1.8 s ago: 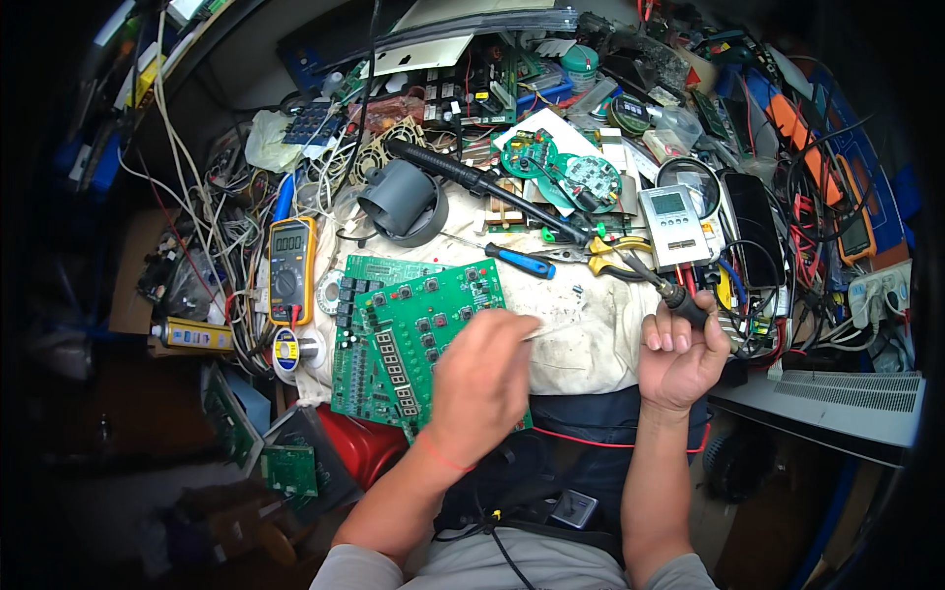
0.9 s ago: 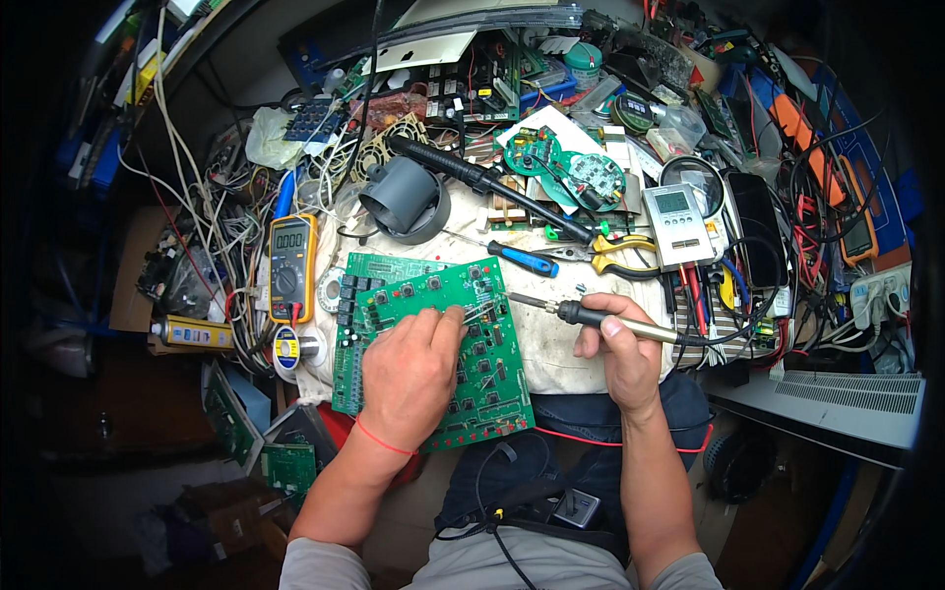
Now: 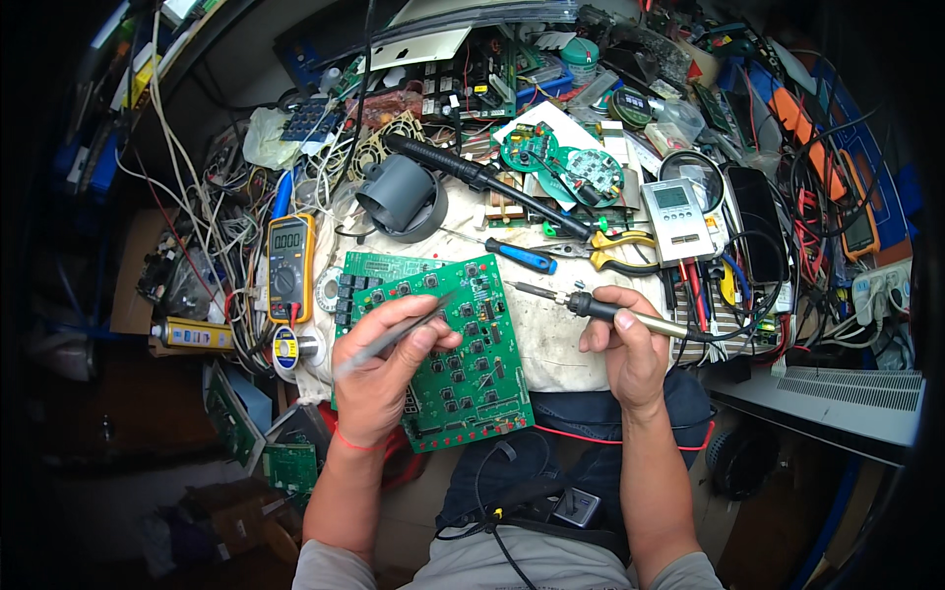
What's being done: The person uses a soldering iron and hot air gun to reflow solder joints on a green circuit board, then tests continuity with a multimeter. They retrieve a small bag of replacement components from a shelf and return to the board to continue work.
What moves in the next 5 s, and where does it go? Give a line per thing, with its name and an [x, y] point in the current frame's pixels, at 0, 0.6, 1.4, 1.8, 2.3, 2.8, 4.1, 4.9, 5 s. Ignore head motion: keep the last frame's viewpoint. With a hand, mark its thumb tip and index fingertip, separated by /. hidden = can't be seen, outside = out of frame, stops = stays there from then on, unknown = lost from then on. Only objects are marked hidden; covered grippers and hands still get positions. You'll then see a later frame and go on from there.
metal tweezers: [393, 338] [434, 338] [449, 334] [445, 330] [437, 323] stops
left hand: [434, 342]/[430, 301] [465, 329]/[453, 313] [474, 321]/[466, 308] [473, 321]/[466, 308] [467, 316]/[460, 304] [465, 311]/[458, 302] [464, 306]/[456, 299] unknown
right hand: [621, 310]/[594, 290] [602, 314]/[576, 297] unknown

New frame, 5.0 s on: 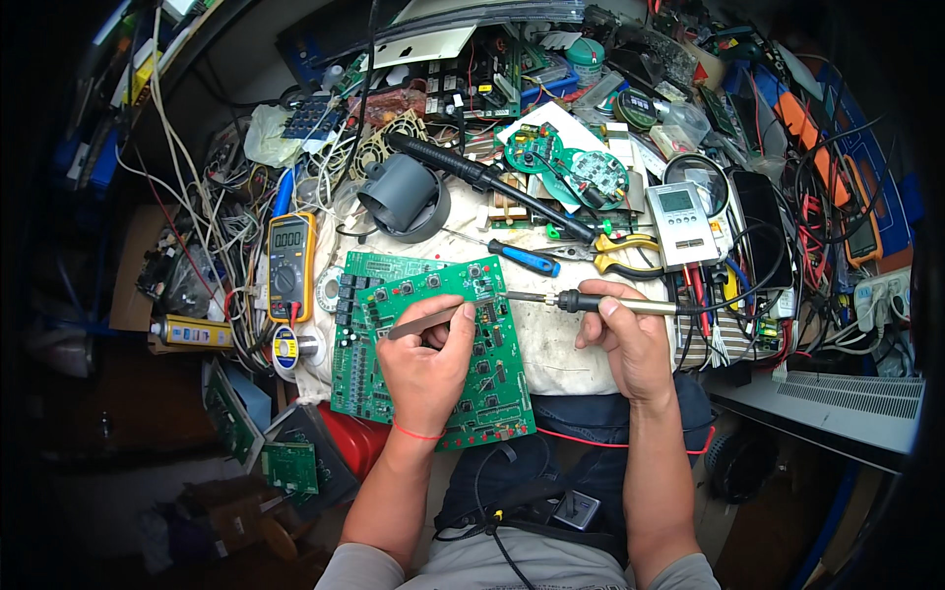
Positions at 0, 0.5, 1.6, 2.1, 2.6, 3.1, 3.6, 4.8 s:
soldering iron: [588, 302] [588, 302] [587, 300] [587, 301] [597, 300] [593, 304] [598, 306] [679, 295]
metal tweezers: [434, 319] [433, 315] [431, 313] [427, 316] [422, 323] [410, 335] [397, 356] [569, 332]
left hand: [469, 308]/[460, 303] [464, 304]/[457, 296] [465, 305]/[459, 298] [462, 307]/[454, 301] [459, 313]/[451, 306] [442, 324]/[428, 310] [426, 353]/[410, 339] [457, 281]/[459, 252]

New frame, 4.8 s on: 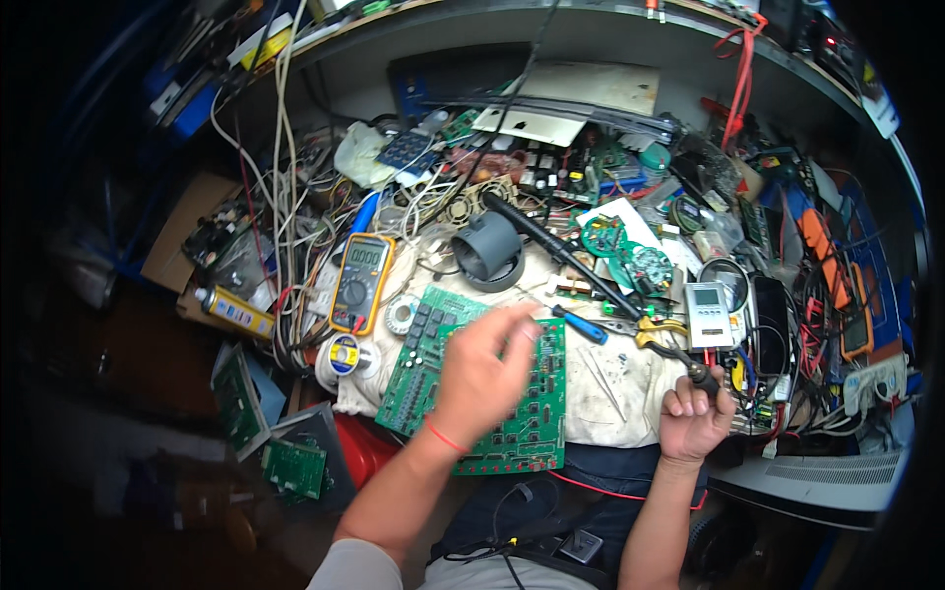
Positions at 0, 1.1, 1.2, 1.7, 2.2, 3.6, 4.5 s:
soldering iron: [697, 372] [784, 312] [791, 256] [679, 435] [588, 529] [638, 374] [625, 379]
black desoldering pump: [561, 251] [479, 315] [437, 365] [493, 499] [545, 554] [456, 307] [426, 326]
left hand: [537, 330]/[541, 307] [457, 328]/[460, 309] [430, 376]/[423, 357] [482, 506]/[479, 495] [547, 533]/[529, 542] [405, 297]/[473, 289] [401, 369]/[432, 286]
right hand: [726, 390]/[717, 367] [792, 330]/[787, 296] [791, 262]/[787, 237] [701, 463]/[683, 414] [596, 575]/[586, 534] [660, 372]/[640, 361] [637, 380]/[627, 369]

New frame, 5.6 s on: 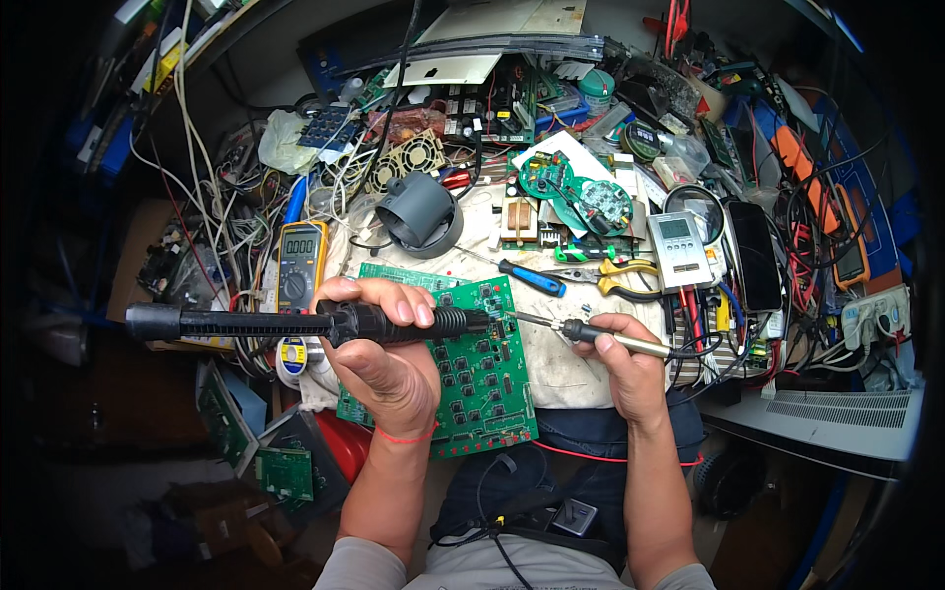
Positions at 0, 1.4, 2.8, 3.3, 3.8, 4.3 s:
soldering iron: [588, 333] [585, 334] [584, 336] [583, 334] [587, 335] [672, 377]
black desoldering pump: [343, 323] [396, 327] [402, 331] [405, 329] [386, 334] [320, 479]
left hand: [331, 373]/[356, 278] [389, 403]/[397, 272] [404, 402]/[404, 279] [410, 399]/[405, 278] [359, 417]/[383, 291] [319, 523]/[316, 439]
right hand: [598, 338]/[590, 322] [594, 342]/[588, 325] [591, 344]/[586, 326] [590, 344]/[585, 327] [599, 345]/[592, 327] [703, 388]/[679, 359]

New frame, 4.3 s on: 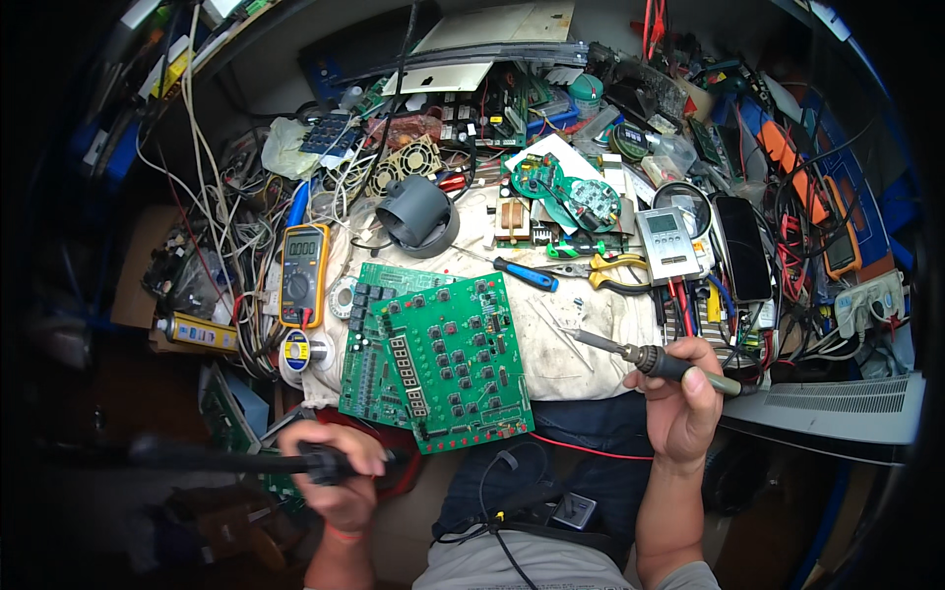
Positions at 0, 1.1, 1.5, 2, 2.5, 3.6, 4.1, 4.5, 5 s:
soldering iron: [661, 363] [448, 459] [697, 350] [669, 339] [591, 298] [585, 308] stops
black desoldering pump: [322, 465] [480, 503] [501, 402] [498, 372] [433, 343] [435, 350] stops
left hand: [320, 506]/[318, 427] [486, 493]/[484, 477] [494, 407]/[496, 386] [498, 372]/[490, 355] [451, 342]/[438, 332] [451, 348]/[437, 341] stops
right hand: [692, 373]/[668, 346] [479, 493]/[459, 450] [727, 380]/[712, 342] [691, 351]/[672, 327] [611, 288]/[591, 287] [600, 299]/[584, 296] stops

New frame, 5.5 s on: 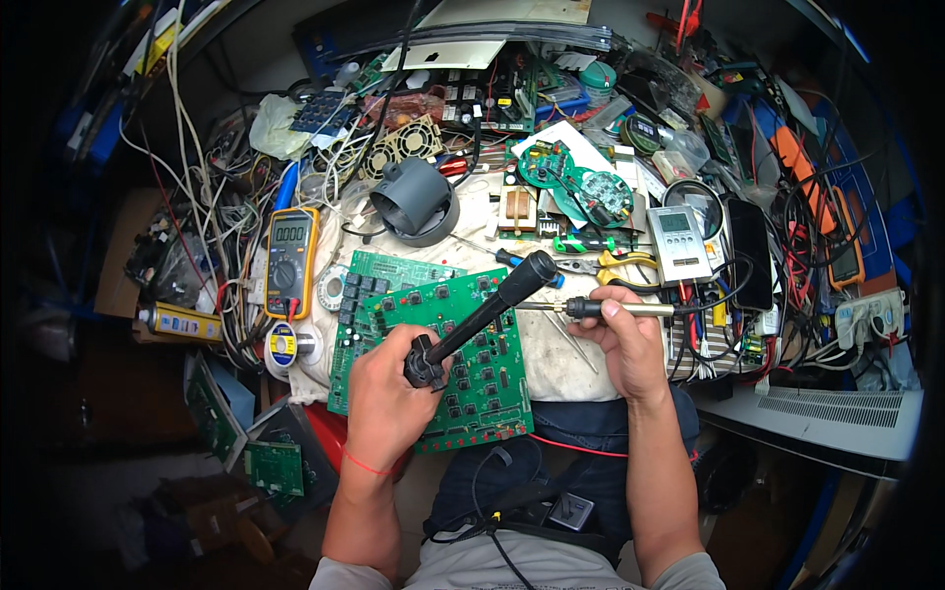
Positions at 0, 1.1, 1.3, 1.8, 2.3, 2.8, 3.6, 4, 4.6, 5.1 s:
black desoldering pump: [425, 361] [444, 355] [444, 356] [448, 356] [452, 355] [451, 356] [251, 355] [302, 313] [356, 293] [355, 308]
left hand: [444, 359]/[431, 348] [453, 350]/[442, 341] [454, 350]/[442, 339] [454, 353]/[444, 341] [453, 352]/[446, 335] [453, 355]/[445, 338] [237, 398]/[267, 291] [251, 392]/[307, 239] [311, 392]/[367, 224] [318, 412]/[360, 247]

